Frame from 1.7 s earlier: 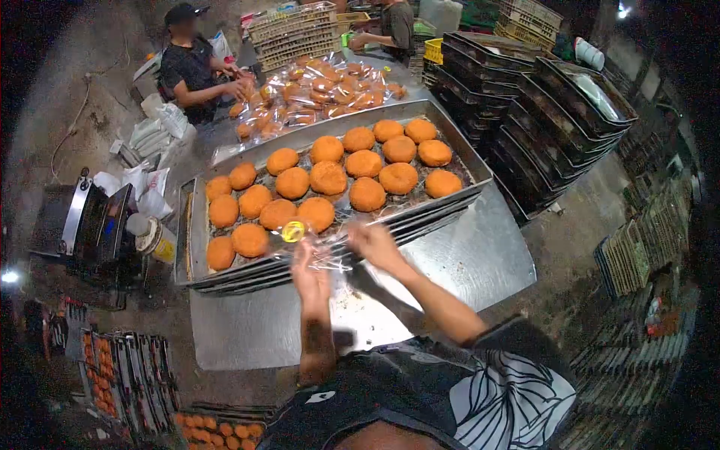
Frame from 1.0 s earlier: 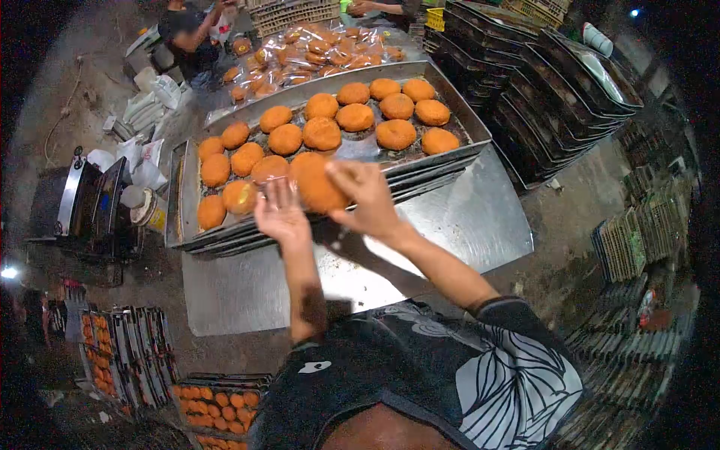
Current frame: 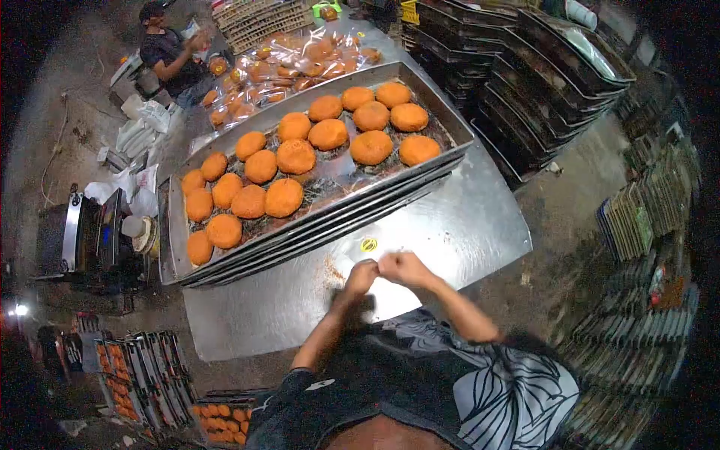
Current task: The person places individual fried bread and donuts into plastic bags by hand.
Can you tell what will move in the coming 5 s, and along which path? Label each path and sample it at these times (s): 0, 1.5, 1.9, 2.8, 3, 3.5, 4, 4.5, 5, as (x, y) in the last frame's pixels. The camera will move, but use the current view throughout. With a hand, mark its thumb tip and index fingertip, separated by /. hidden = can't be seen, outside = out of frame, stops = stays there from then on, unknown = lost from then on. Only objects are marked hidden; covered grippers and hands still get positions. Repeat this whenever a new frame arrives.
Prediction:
round orange fried bun: (283, 197) (256, 240) (299, 217) (300, 79) hidden hidden hidden hidden hidden
round orange fried bun: (296, 155) (296, 155) (296, 155) (296, 155) (296, 155) (296, 155) (293, 182) (295, 237) (299, 237)
clear bag with yellow label: (369, 250) (233, 231) (289, 203) (300, 76) hidden hidden hidden hidden hidden
clear bag with yellow label: hidden hidden hidden (386, 252) (391, 255) (281, 226) (203, 253) (266, 202) (279, 221)
left hand: (379, 268)/(380, 268) (228, 241)/(232, 227) (289, 224)/(310, 207) (382, 265)/(386, 266) (394, 267)/(389, 265) (286, 235)/(300, 226) (198, 262)/(197, 252) (269, 230)/(263, 215) (285, 233)/(303, 219)
right hand: (379, 268)/(380, 267) (265, 254)/(249, 214) (309, 247)/(329, 190) (383, 276)/(377, 270) (401, 270)/(404, 269) (309, 242)/(294, 243) (291, 202)/(285, 175) (296, 253)/(295, 210) (308, 258)/(322, 206)

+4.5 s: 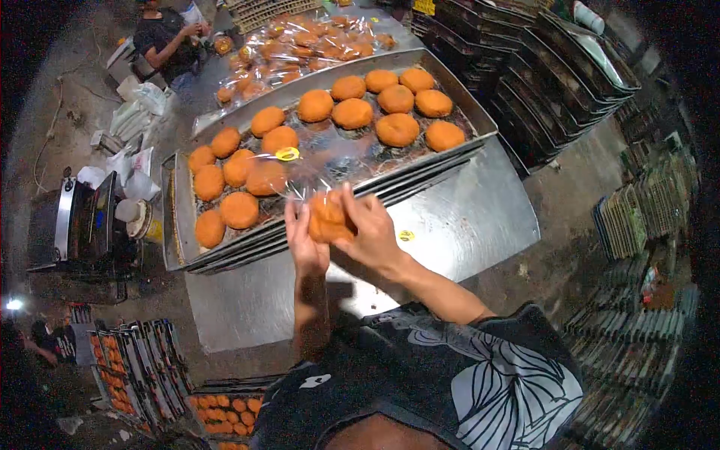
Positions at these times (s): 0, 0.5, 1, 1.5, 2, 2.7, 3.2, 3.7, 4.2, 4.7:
round orange fried bun: (266, 178) (266, 178) (266, 178) (266, 178) (266, 178) (266, 203) (384, 170) hidden hidden hidden
clear bag with yellow label: (304, 177) (319, 197) hidden hidden hidden hidden hidden hidden hidden hidden
clear bag with yellow label: hidden hidden (400, 247) (396, 244) (304, 212) (240, 214) (384, 170) hidden hidden hidden
clear bag with yellow label: hidden hidden hidden hidden hidden hidden hidden (388, 239) (385, 250) (290, 209)
left hand: (303, 208)/(294, 192) (323, 210)/(340, 197) (402, 280)/(398, 267) (414, 258)/(410, 256) (322, 234)/(319, 212) (238, 232)/(232, 211) (424, 235)/(421, 223) (411, 244)/(411, 236) (421, 248)/(420, 244) (307, 209)/(308, 199)
right hand: (337, 231)/(344, 185) (349, 237)/(370, 183) (342, 98)/(347, 76) (416, 268)/(415, 259) (348, 215)/(322, 217) (296, 230)/(275, 201) (409, 155)/(410, 145) (432, 261)/(428, 257) (423, 253)/(417, 249) (373, 184)/(378, 166)

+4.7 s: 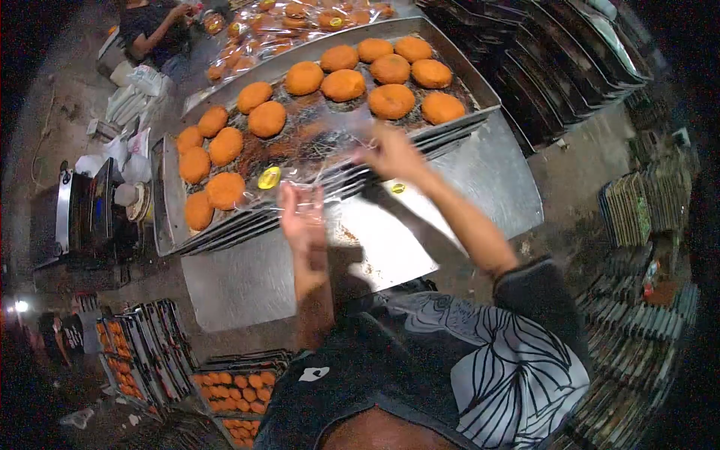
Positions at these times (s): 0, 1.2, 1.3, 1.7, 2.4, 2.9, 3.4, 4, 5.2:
round orange fried bun: (390, 101) (311, 174) (326, 154) (332, 20) stops
round orange fried bun: (343, 85) (343, 85) (343, 85) (343, 85) (343, 85) (324, 86) (279, 183) (249, 2) hidden
clear bag with yellow label: (283, 184) (306, 171) (323, 153) (334, 21) stops
clear bag with yellow label: (395, 193) (395, 193) (396, 196) (399, 208) (342, 133) (216, 210) (270, 165) (264, 5) hidden
left hand: (289, 190)/(291, 179) (337, 195)/(345, 177) (389, 217)/(383, 198) (401, 233)/(397, 229) (357, 206)/(347, 197) (199, 228)/(200, 213) (270, 194)/(285, 170) (327, 215)/(332, 200) (297, 136)/(285, 147)
right hand: (360, 161)/(366, 141) (349, 178)/(371, 146) (362, 130)/(363, 125) (388, 216)/(389, 216) (391, 163)/(358, 154) (320, 100)/(317, 81) (286, 209)/(285, 153) (270, 104)/(274, 82) (440, 50)/(436, 57)

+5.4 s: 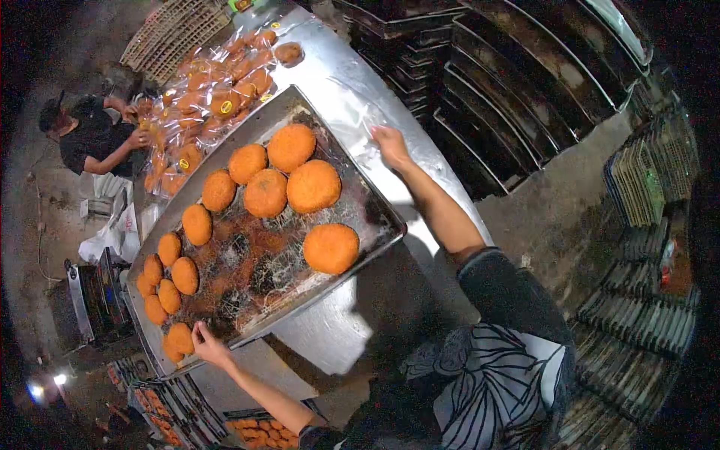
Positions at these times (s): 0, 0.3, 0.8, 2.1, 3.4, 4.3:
stack of clear labeled bags: (360, 126) (402, 166) (398, 165) (378, 149) (335, 332) (348, 321)
left hand: (199, 323)/(198, 323) (201, 323)/(201, 322) (202, 324)/(201, 324) (201, 326)/(202, 327) (332, 356)/(327, 346) (326, 343)/(325, 335)
right hand: (372, 130)/(371, 137) (438, 201)/(433, 191) (427, 179)/(424, 183) (401, 158)/(410, 168) (357, 347)/(375, 327) (407, 315)/(408, 305)

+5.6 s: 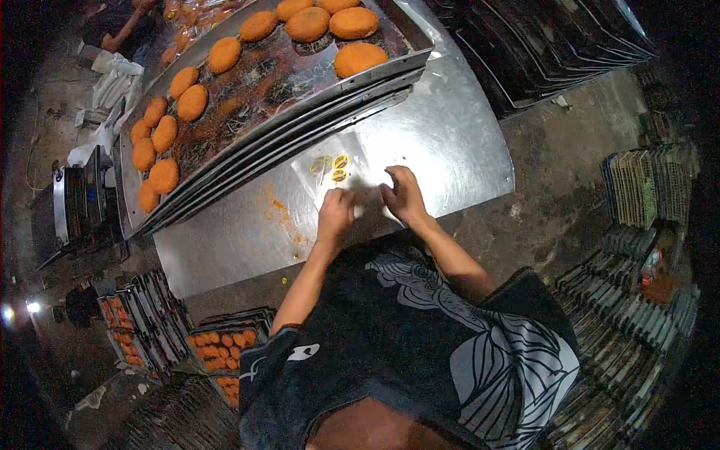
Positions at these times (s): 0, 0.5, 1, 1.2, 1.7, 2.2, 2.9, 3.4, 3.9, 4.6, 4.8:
round orange fried bun: (258, 26) (258, 26) (258, 26) (258, 26) (258, 26) (258, 26) (258, 26) (258, 26) (258, 26) (216, 115) (150, 208)
stack of clear labeled bags: (340, 180) (333, 174) (329, 176) (329, 177) (327, 180) (323, 173) stops
clear plastic bag: hidden hidden hidden hidden hidden (279, 191) (291, 195) (321, 216) (223, 171) (142, 212) (153, 196)
left hand: (349, 200)/(347, 190) (317, 199)/(301, 181) (300, 182)/(301, 180) (310, 187)/(311, 188) (297, 191)/(301, 182) (268, 184)/(270, 182) (296, 220)/(282, 200) (318, 213)/(311, 209) (221, 182)/(234, 168) (128, 227)/(136, 210) (143, 215)/(150, 193)
right hand: (383, 188)/(388, 167) (346, 212)/(345, 198) (335, 198)/(352, 165) (342, 193)/(344, 179) (333, 186)/(332, 156) (327, 197)/(320, 188) (290, 184)/(297, 192) (333, 218)/(334, 210) (248, 167)/(221, 171) (217, 140)/(212, 106) (170, 218)/(135, 191)

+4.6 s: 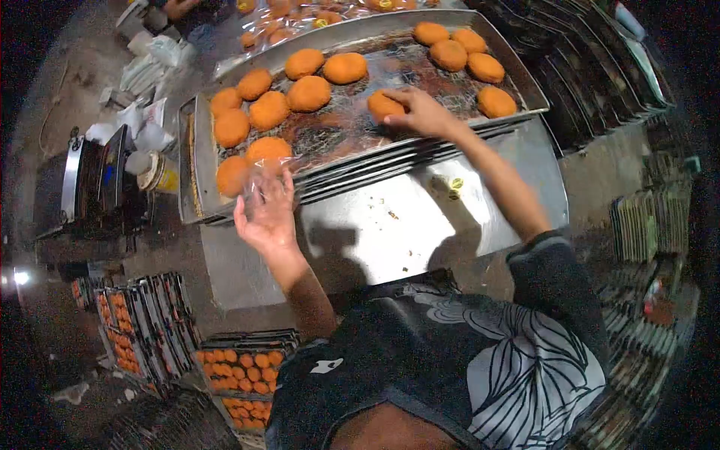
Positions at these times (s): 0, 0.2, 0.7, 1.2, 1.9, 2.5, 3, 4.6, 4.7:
round orange fried bun: (386, 106) (354, 173) (412, 159) hidden hidden hidden hidden hidden hidden
round orange fried bun: (496, 102) (496, 102) (496, 102) (496, 102) (496, 102) (476, 96) (429, 197) hidden hidden
clear plastic bag: (267, 184) (295, 167) (409, 161) hidden hidden hidden hidden hidden hidden
clear bag with yellow label: hidden hidden hidden (458, 208) (468, 138) (321, 169) (389, 164) hidden hidden
clear bag with yellow label: hidden hidden hidden hidden hidden hidden hidden (371, 135) (344, 140)
left hand: (239, 199)/(251, 180) (276, 187)/(286, 163) (433, 199)/(435, 193) (454, 214)/(452, 215) (468, 197)/(466, 186) (312, 176)/(310, 162) (392, 187)/(391, 160) (375, 139)/(384, 128) (348, 146)/(348, 134)
right hand: (390, 131)/(387, 95) (372, 194)/(363, 139) (440, 169)/(456, 141) (474, 229)/(469, 226) (494, 153)/(472, 142) (475, 107)/(479, 86) (426, 189)/(444, 150) (454, 123)/(440, 99) (466, 78)/(464, 56)

